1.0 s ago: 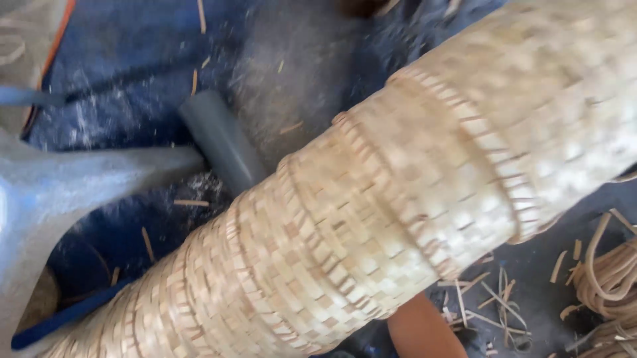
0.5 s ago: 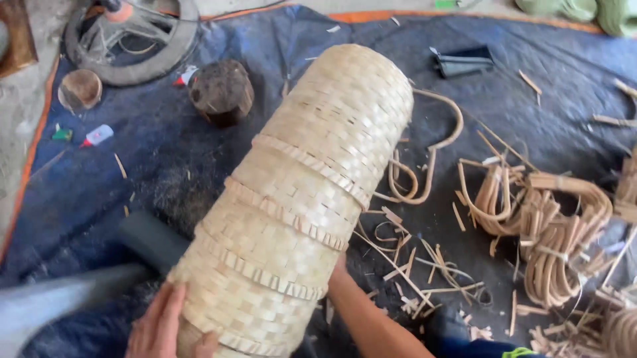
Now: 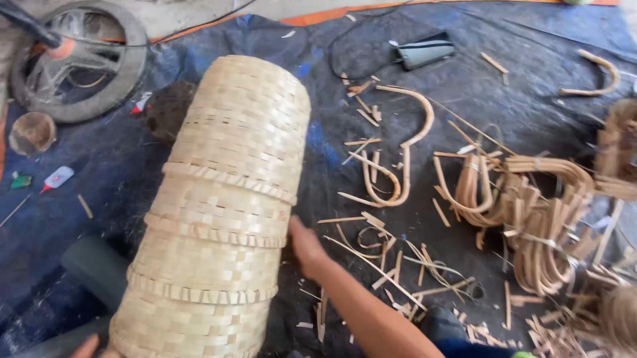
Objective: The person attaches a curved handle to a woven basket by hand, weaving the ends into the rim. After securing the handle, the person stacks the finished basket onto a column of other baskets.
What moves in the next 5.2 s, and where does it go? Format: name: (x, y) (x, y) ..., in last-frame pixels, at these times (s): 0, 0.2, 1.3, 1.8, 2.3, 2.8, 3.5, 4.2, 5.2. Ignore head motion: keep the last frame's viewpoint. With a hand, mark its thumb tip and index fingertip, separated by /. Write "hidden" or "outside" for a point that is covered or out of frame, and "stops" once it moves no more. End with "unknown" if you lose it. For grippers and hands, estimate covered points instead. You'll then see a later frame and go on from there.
stack of nested woven baskets: (204, 278) (207, 243) stops
single woven bamboo basket: (244, 127) (249, 125) (248, 116) (257, 94) (298, 19) (431, 164) outside outside hidden
left hand: (124, 343)/(101, 319) (168, 225)/(130, 198) (218, 176)/(174, 138) (208, 133)/(190, 103) (213, 49)/outside (257, 136)/(310, 127) unknown
right hand: (299, 213)/(279, 224) (311, 177)/(289, 180) (296, 185)/(280, 179) (300, 164)/(291, 156) (397, 44)/(346, 46) outside/(585, 74) unknown

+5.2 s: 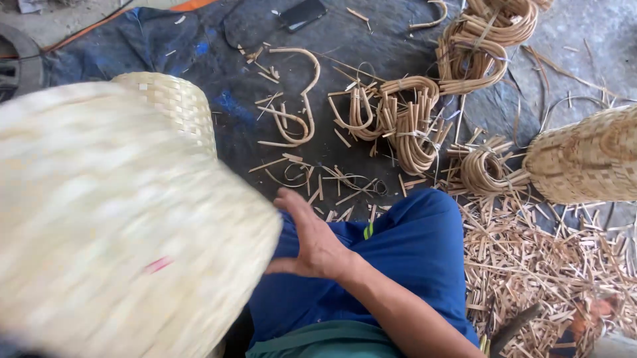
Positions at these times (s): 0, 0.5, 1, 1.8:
single woven bamboo basket: hidden hidden (129, 216) (330, 203)
pair of curved rattan handles: (292, 127) (292, 127) (351, 151) (455, 197)
right hand: (276, 259)/(293, 190) (304, 155)/(296, 134) (354, 179)/(352, 174) (456, 210)/(457, 212)

